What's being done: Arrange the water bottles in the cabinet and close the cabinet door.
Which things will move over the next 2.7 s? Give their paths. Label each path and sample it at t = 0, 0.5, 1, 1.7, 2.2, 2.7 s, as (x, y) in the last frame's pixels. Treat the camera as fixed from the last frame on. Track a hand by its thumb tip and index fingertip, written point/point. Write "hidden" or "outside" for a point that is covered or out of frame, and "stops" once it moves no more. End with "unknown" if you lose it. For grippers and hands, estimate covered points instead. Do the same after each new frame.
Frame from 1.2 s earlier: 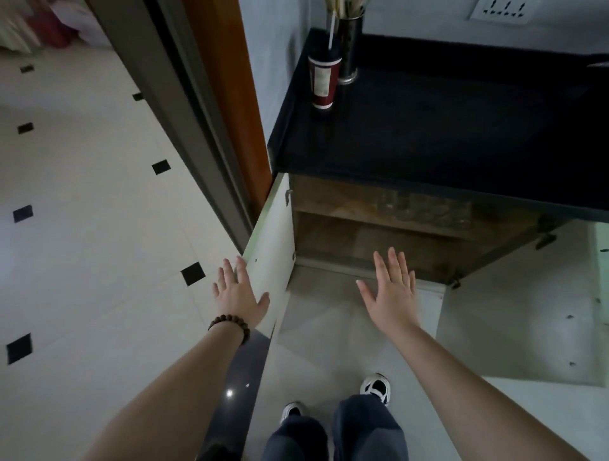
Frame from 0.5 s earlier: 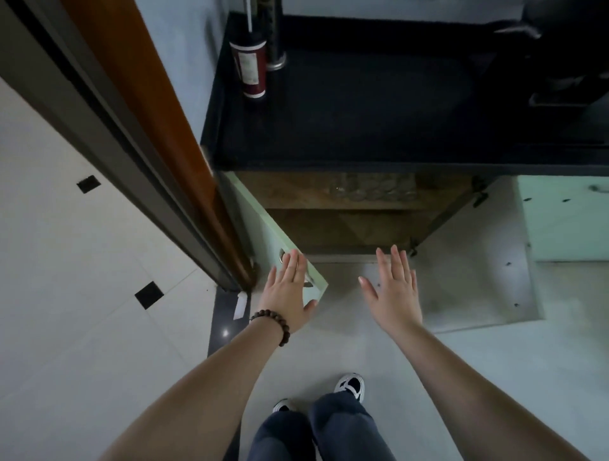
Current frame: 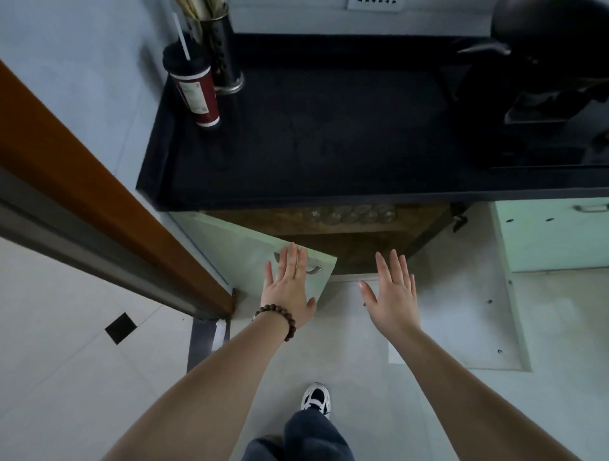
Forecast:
pale green cabinet door: (259, 261) (261, 244) (259, 245) (259, 245) (263, 243) (261, 239)
pale green cabinet door: (462, 295) (462, 295) (462, 295) (446, 285) (413, 254) (394, 232)
left hand: (314, 291)/(301, 246) (317, 253)/(305, 212) (387, 273)/(380, 234) (403, 281)/(395, 245) (338, 264)/(325, 227) (330, 244)/(318, 208)
right hand: (361, 278)/(380, 251) (358, 258)/(377, 235) (479, 305)/(514, 286) (450, 328)/(479, 301) (374, 279)/(402, 248) (353, 241)/(381, 214)

